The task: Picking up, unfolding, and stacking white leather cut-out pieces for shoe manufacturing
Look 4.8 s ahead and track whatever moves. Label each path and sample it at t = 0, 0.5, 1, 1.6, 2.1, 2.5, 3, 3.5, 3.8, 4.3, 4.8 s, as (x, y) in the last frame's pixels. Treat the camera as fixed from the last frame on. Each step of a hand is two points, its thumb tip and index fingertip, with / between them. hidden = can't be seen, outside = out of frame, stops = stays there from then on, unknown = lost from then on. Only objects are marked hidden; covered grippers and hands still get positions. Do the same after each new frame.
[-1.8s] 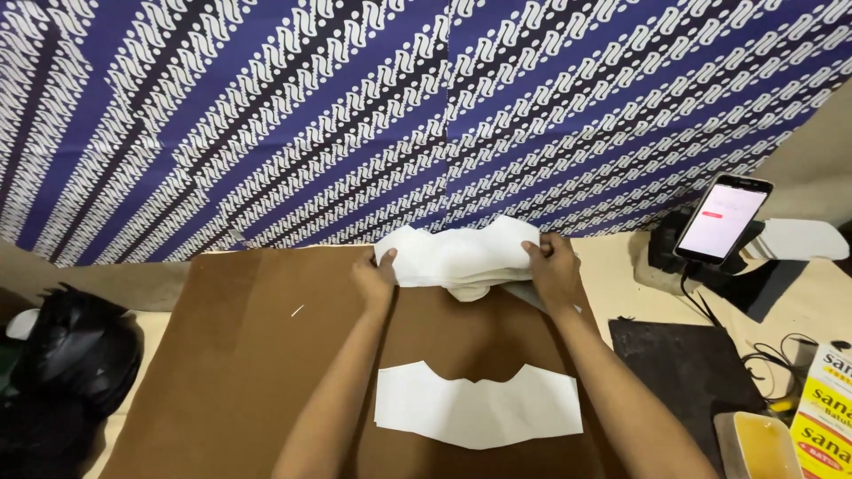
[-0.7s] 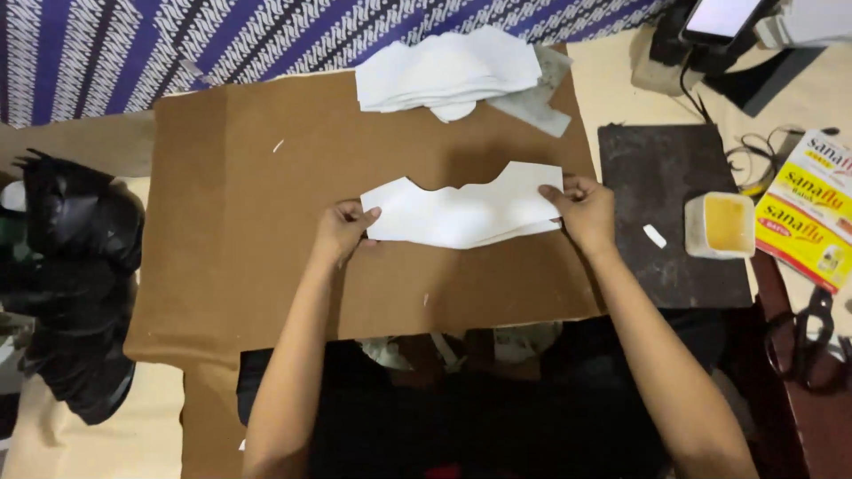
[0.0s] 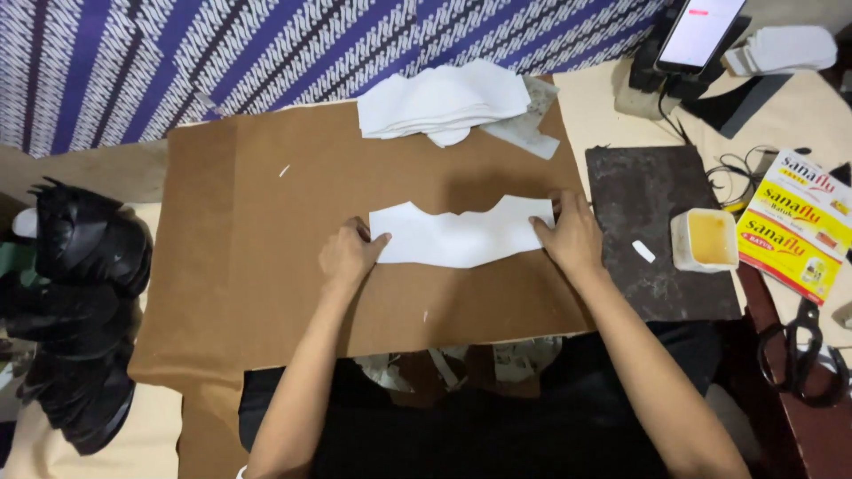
white leather cut-out piece: (462, 239) (459, 269) (459, 269) (459, 269) (459, 269) hidden hidden hidden hidden hidden hidden
white leather cut-out piece: (443, 96) (443, 96) (432, 88) (424, 78) (445, 174) (453, 245) (449, 255) stops
white leather cut-out piece: hidden hidden hidden hidden (433, 105) (433, 105) (433, 105) (433, 119) (432, 113) (426, 109) (434, 143)
left hand: (387, 239)/(368, 241) (374, 244)/(364, 237) (396, 142)/(374, 142) (367, 145)/(369, 139) (371, 184)/(365, 186) (381, 243)/(364, 251) (371, 175)/(360, 177) (391, 141)/(366, 141) (374, 135)/(358, 134) (358, 133)/(352, 124) (353, 176)/(368, 181)
right hand: (535, 222)/(552, 201) (537, 241)/(555, 221) (491, 117)/(517, 117) (507, 107)/(508, 93) (549, 159)/(552, 156) (543, 227)/(551, 221) (524, 163)/(537, 153) (486, 126)/(509, 119) (490, 121)/(512, 115) (501, 111)/(509, 93) (522, 129)/(526, 122)

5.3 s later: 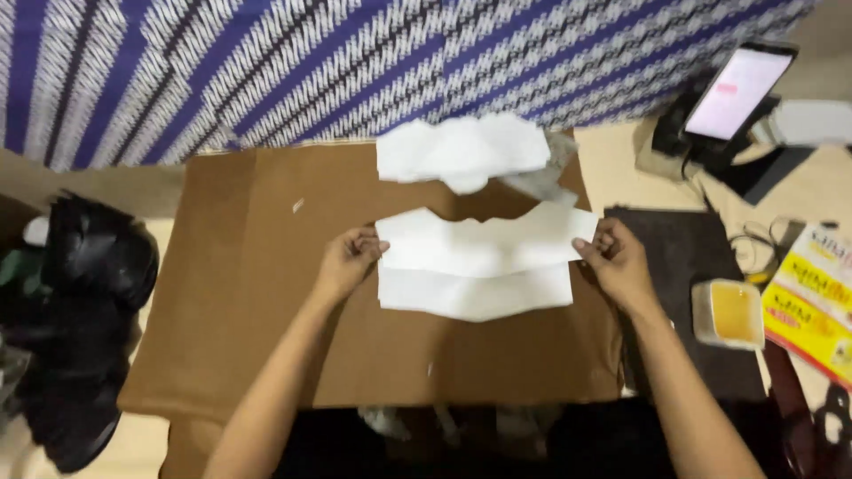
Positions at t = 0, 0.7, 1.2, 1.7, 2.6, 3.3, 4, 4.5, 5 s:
white leather cut-out piece: (483, 249) (483, 288) (475, 284) (475, 284) (475, 284) hidden hidden hidden hidden
white leather cut-out piece: (462, 146) (462, 146) (463, 144) (460, 146) (467, 184) (481, 254) (474, 283) stops
left hand: (383, 252)/(378, 237) (395, 268)/(370, 241) (410, 164)/(390, 165) (390, 156)/(383, 160) (374, 199)/(384, 193) (389, 254)/(381, 253) (389, 161)/(386, 165) (403, 159)/(390, 158) (383, 150)/(377, 145)
right hand: (580, 247)/(587, 235) (560, 265)/(584, 236) (516, 150)/(544, 145) (531, 149)/(543, 142) (548, 179)/(543, 179) (573, 255)/(580, 248) (547, 172)/(558, 163) (523, 150)/(541, 145) (531, 144)/(544, 139)

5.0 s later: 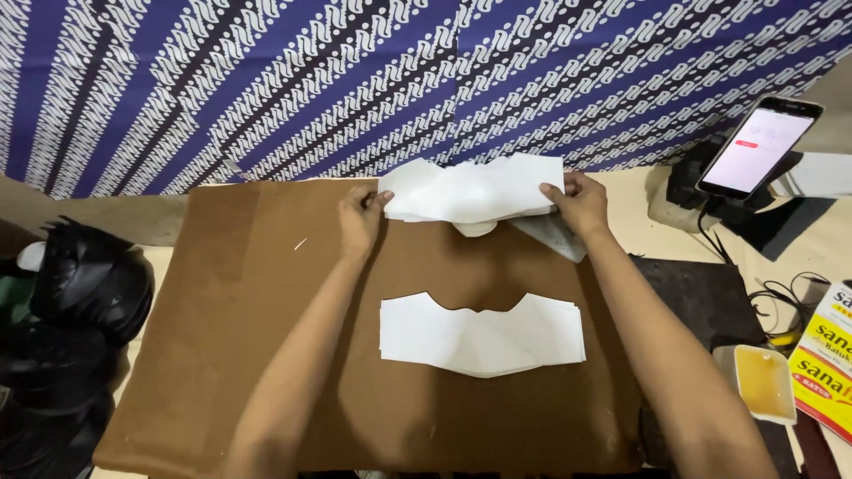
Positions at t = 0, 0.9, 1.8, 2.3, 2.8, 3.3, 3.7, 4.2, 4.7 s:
white leather cut-out piece: (471, 190) (485, 295) (486, 337) (486, 337) (486, 337) (486, 337) (486, 337) hidden hidden
white leather cut-out piece: hidden (475, 187) (475, 187) (470, 189) (473, 192) (479, 246) (487, 262) (487, 317) (481, 333)
left hand: (391, 195)/(386, 190) (373, 286)/(383, 295) (385, 234)/(381, 238) (413, 203)/(396, 200) (390, 197)/(384, 196) (379, 254)/(390, 247) (377, 264)/(392, 258) (395, 303)/(388, 295) (383, 258)/(381, 256)
right hand: (544, 190)/(556, 184) (569, 282)/(568, 279) (565, 255)/(579, 234) (524, 195)/(548, 190) (541, 190)/(558, 180) (565, 247)/(555, 244) (576, 257)/(570, 251) (571, 311)/(584, 299) (566, 273)/(580, 258)

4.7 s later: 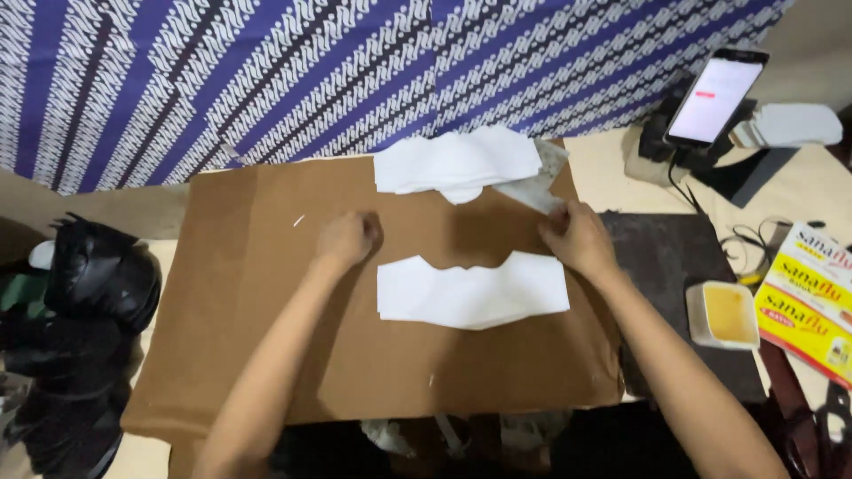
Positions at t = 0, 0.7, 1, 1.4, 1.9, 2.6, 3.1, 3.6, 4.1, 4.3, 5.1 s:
white leather cut-out piece: (457, 158) (443, 154) (447, 157) (455, 157) (463, 206) (473, 265) (464, 291) stops
white leather cut-out piece: hidden hidden hidden hidden (455, 149) (455, 149) (455, 149) (450, 152) (448, 156) (450, 161) (454, 220)
left hand: (371, 234)/(369, 233) (408, 167)/(376, 164) (394, 176)/(383, 174) (384, 162)/(379, 163) (377, 224)/(382, 219) (377, 259)/(373, 250) (387, 266)/(369, 230) (406, 167)/(386, 168) (399, 167)/(377, 159) (392, 178)/(381, 167) (371, 227)/(376, 226)
right hand: (545, 236)/(558, 222) (499, 157)/(525, 139) (515, 156)/(524, 142) (529, 153)/(536, 145) (558, 214)/(546, 205) (564, 258)/(567, 244) (545, 259)/(555, 228) (502, 159)/(522, 152) (502, 162)/(520, 153) (511, 164)/(520, 154) (546, 215)/(548, 209)

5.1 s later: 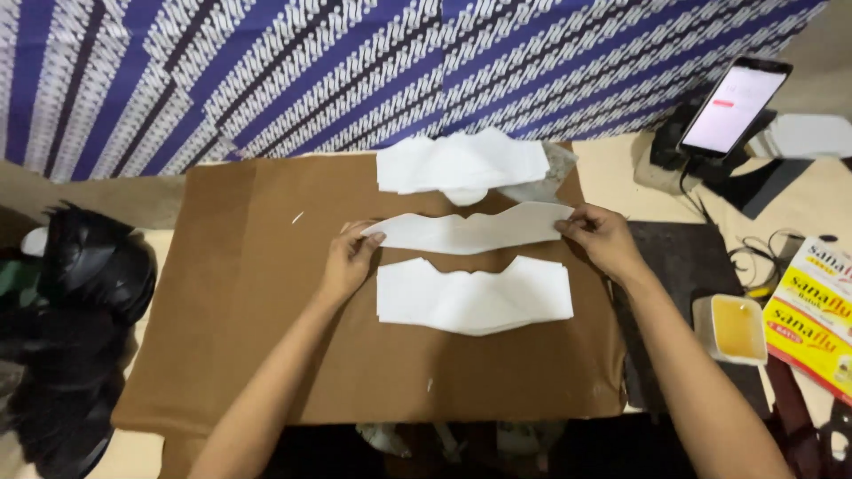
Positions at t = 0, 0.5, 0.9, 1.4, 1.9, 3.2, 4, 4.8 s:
white leather cut-out piece: (469, 233) (474, 311) (470, 309) (470, 309) (470, 309) (470, 309) hidden hidden
white leather cut-out piece: (461, 160) (461, 160) (461, 160) (455, 163) (449, 165) (474, 257) (476, 301) (476, 301)
left hand: (381, 236)/(386, 236) (400, 300)/(377, 271) (384, 187)/(383, 185) (402, 173)/(379, 161) (391, 168)/(378, 160) (377, 254)/(367, 266) (464, 184)/(454, 144) (461, 178)/(467, 170)
right hand: (562, 230)/(564, 224) (552, 310)/(568, 278) (537, 191)/(543, 185) (505, 168)/(520, 163) (507, 169)/(521, 162) (575, 253)/(586, 254) (572, 280)/(579, 273) (571, 284)/(574, 277)

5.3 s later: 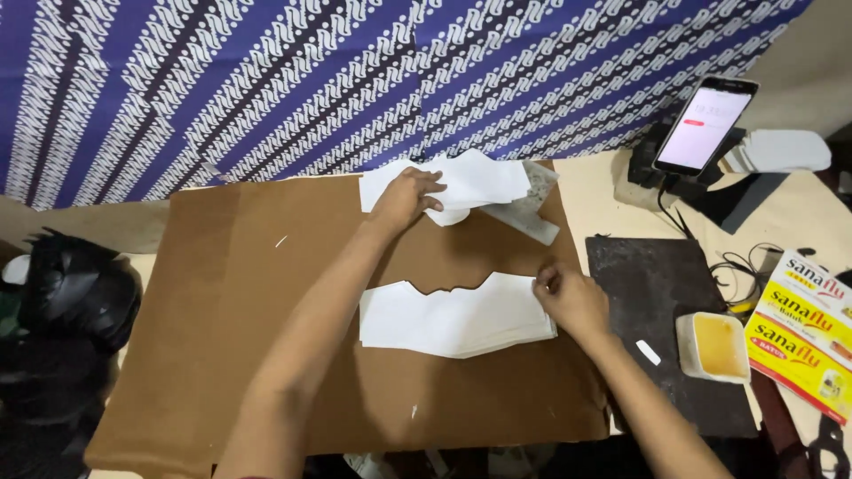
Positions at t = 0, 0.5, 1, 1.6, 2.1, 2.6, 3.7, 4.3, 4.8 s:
white leather cut-out piece: (449, 182) (444, 180) (449, 172) (463, 210) (459, 296) (456, 304) (451, 321) stops
white leather cut-out piece: hidden hidden hidden hidden (442, 179) (442, 179) (441, 184) (435, 218) (452, 256)
left hand: (443, 207)/(445, 190) (439, 192)/(438, 193) (438, 151)/(438, 152) (424, 223)/(429, 205) (396, 314)/(417, 289) (437, 345)/(429, 280) (394, 201)/(363, 188) (364, 228)/(368, 214) (371, 269)/(379, 251)
right hand: (540, 288)/(546, 285) (470, 196)/(458, 181) (469, 163)/(466, 163) (506, 206)/(504, 187) (525, 290)/(497, 281) (495, 338)/(485, 277) (479, 193)/(510, 185) (503, 210)/(507, 194) (542, 253)/(542, 246)

